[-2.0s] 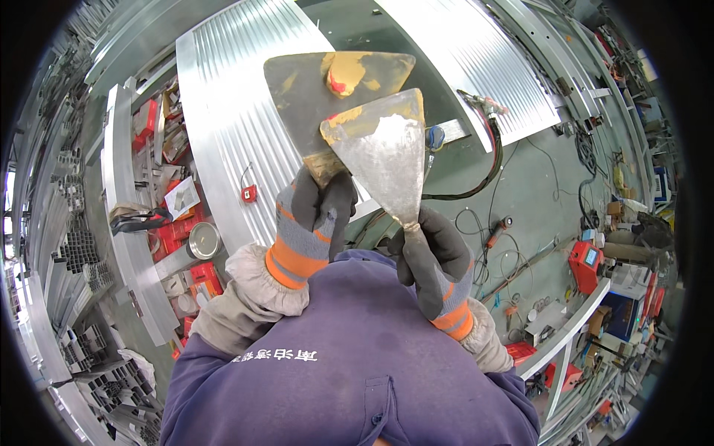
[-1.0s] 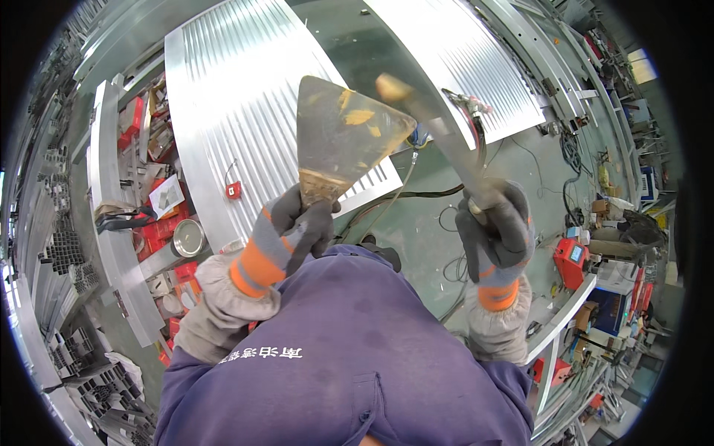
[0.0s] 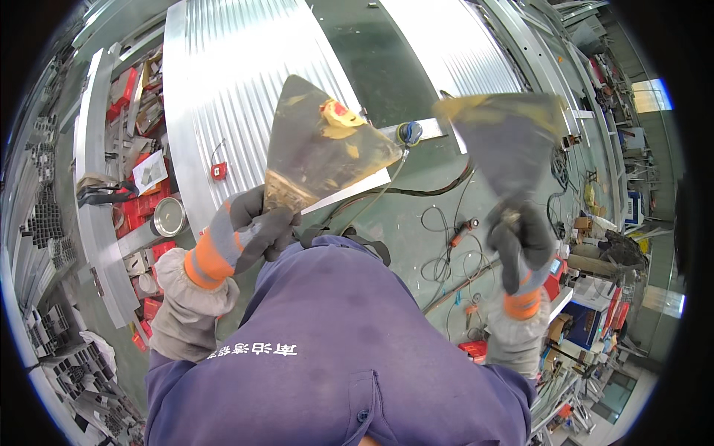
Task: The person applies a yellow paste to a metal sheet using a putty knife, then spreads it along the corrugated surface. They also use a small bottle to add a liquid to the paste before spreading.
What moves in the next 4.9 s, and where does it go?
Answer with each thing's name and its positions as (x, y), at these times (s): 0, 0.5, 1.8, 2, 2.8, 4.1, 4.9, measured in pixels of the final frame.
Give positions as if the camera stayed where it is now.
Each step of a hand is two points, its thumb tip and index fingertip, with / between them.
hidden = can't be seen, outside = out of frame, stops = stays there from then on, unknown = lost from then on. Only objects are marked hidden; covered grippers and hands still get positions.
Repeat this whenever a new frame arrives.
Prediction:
dark putty knife with crusted neck: (316, 151) (313, 139) (310, 190) (301, 143) (312, 147) (308, 140) (321, 164)
shiny putty knife with yellow edge: (505, 145) (415, 144) (452, 160) (431, 151) (432, 156) (387, 159) (381, 195)
left hand: (285, 209)/(291, 221) (282, 199)/(286, 189) (269, 233)/(279, 232) (276, 203)/(281, 209) (291, 210)/(294, 215) (277, 204)/(280, 190) (298, 215)/(299, 223)
right hand: (499, 224)/(496, 197) (450, 212)/(431, 201) (504, 193)/(497, 173) (470, 222)/(452, 203) (466, 221)/(465, 191) (436, 220)/(412, 207) (452, 227)/(440, 203)

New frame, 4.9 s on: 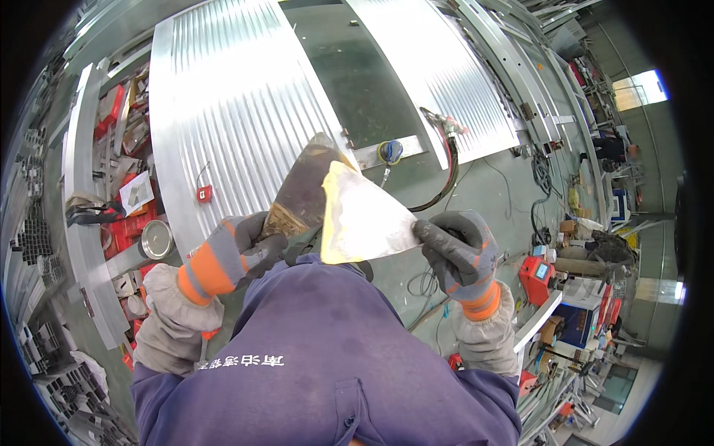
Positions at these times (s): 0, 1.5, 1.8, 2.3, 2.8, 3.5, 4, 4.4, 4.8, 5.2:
dark putty knife with crusted neck: (305, 190) (318, 195) (298, 173) (296, 178) (303, 173) (333, 182) (375, 255) (387, 238) (434, 242) (447, 263)
shiny putty knife with yellow edge: (363, 219) (410, 159) (374, 188) (367, 185) (408, 171) (458, 193) (438, 242) (415, 281) (515, 287) (505, 267)
left hand: (284, 240)/(284, 247) (283, 244)/(281, 252) (279, 232)/(280, 235) (273, 233)/(262, 222) (274, 227)/(274, 236) (295, 229)/(297, 238) (319, 262)/(321, 244) (349, 268)/(345, 267) (395, 267)/(383, 266) (405, 279)/(415, 254)
right hand: (433, 246)/(420, 225) (462, 219)/(455, 191) (428, 248)/(408, 232) (422, 238)/(397, 224) (441, 240)/(438, 211) (468, 265)/(464, 243) (443, 322)/(435, 293) (440, 347)/(445, 332) (492, 341)/(497, 323) (503, 325)/(492, 306)

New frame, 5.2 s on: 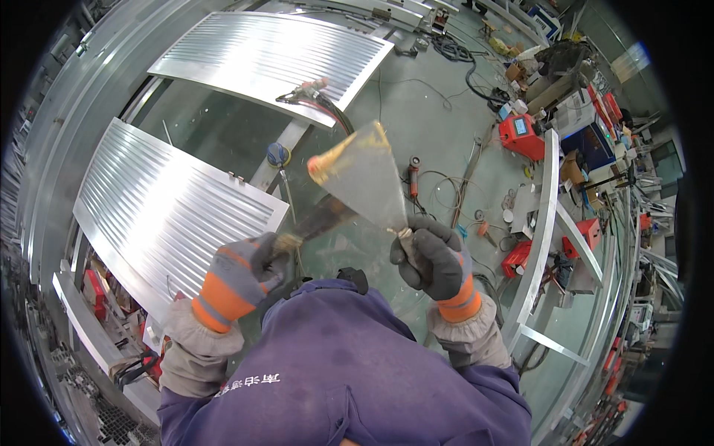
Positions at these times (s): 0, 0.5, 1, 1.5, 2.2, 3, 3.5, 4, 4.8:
dark putty knife with crusted neck: (318, 221) (285, 194) (250, 184) (253, 195) (248, 186) (242, 201) (202, 244) (177, 240) (219, 296)
shiny putty knife with yellow edge: (366, 176) (345, 191) (318, 183) (297, 216) (314, 176) (342, 135) (244, 201) (193, 204) (244, 214)
left hand: (280, 268)/(279, 240) (262, 241)/(266, 244) (227, 228)/(231, 230) (237, 235)/(244, 243) (228, 232)/(237, 228) (222, 248)/(231, 256) (204, 290)/(207, 285) (176, 282)/(182, 274) (233, 311)/(243, 310)
right hand: (423, 235)/(396, 223) (413, 234)/(403, 215) (366, 236)/(345, 226) (372, 248)/(352, 227) (362, 228)/(342, 220) (377, 192)/(365, 174) (288, 215)/(274, 224) (217, 219)/(216, 224) (265, 198)/(254, 193)

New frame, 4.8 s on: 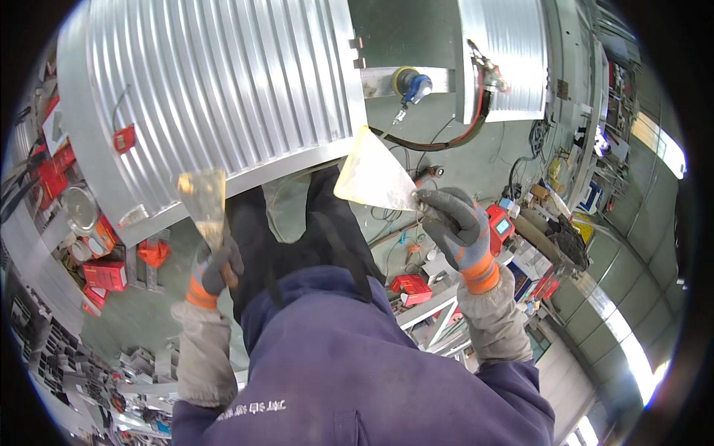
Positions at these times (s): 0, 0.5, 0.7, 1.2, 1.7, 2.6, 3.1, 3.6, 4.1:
dark putty knife with crusted neck: (205, 201) (301, 165) (310, 164) (313, 159) (315, 156) (321, 157) (309, 162) (300, 149) (305, 155)
shiny putty knife with yellow edge: (374, 176) (343, 184) (344, 181) (367, 172) (383, 143) (378, 146) (397, 134) (365, 138) (363, 140)
left hand: (225, 250)/(234, 248) (314, 207)/(311, 198) (322, 213)/(318, 200) (318, 206)/(311, 198) (320, 202)/(309, 200) (283, 195)/(285, 166) (259, 194)/(271, 158) (313, 203)/(312, 193) (312, 202)/(307, 188)
right hand: (431, 223)/(426, 194) (408, 202)/(395, 180) (407, 199)/(395, 176) (411, 200)/(405, 176) (423, 187)/(397, 181) (424, 187)/(397, 188) (438, 187)/(414, 178) (417, 184)/(389, 183) (410, 189)/(384, 182)

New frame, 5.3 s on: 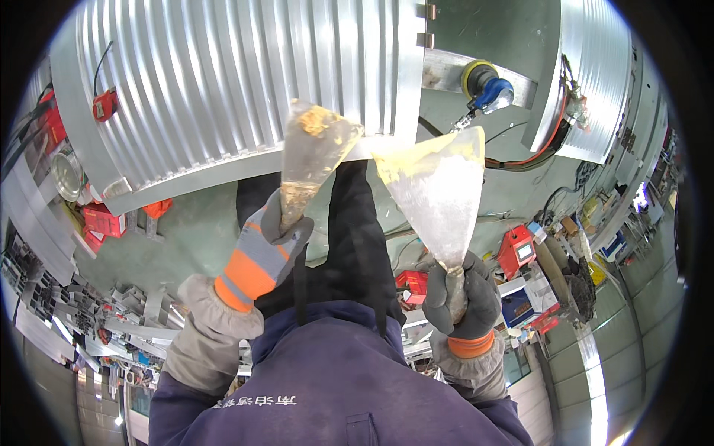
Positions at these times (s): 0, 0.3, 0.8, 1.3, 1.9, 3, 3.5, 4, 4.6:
dark putty knife with crusted neck: (312, 151) (293, 146) (340, 174) (352, 166) (287, 210) (272, 226) stops
shiny putty knife with yellow edge: (440, 192) (459, 202) (460, 206) (450, 197) (447, 49) (433, 41) (430, 38) (424, 37) (411, 34)
left hand: (308, 224)/(304, 194) (303, 215)/(308, 192) (330, 235)/(336, 213) (344, 219)/(345, 204) (297, 235)/(299, 231) (281, 234)/(282, 223) stops
right hand: (477, 277)/(439, 258) (494, 281)/(457, 263) (496, 284)/(459, 263) (487, 266)/(453, 247) (475, 116)/(458, 99) (430, 97)/(425, 82) (423, 92)/(423, 79) (414, 92)/(420, 76) (397, 83)/(408, 71)

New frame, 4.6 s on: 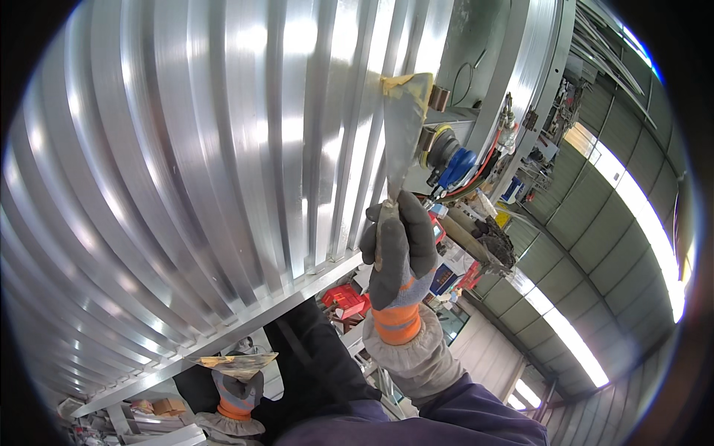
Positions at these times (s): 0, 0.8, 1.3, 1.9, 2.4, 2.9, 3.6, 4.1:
dark putty knife with crusted neck: (240, 365) (242, 365) (242, 366) (244, 366) (241, 360) (250, 332) (381, 351) (375, 395)
shiny putty knife with yellow edge: (403, 128) (408, 126) (408, 123) (405, 127) (464, 140) (455, 235) (468, 279) (431, 344)
left hand: (255, 370)/(248, 359) (259, 370)/(246, 356) (256, 366)/(250, 365) (261, 370)/(254, 362) (258, 369)/(251, 353) (273, 361)/(267, 351) (379, 406)/(367, 382) outside/(349, 428)
right hand: (396, 221)/(396, 187) (396, 228)/(403, 190) (397, 222)/(402, 187) (385, 217)/(389, 182) (417, 233)/(418, 196) (450, 316)/(433, 290) (456, 330)/(447, 317) (450, 327)/(457, 324)

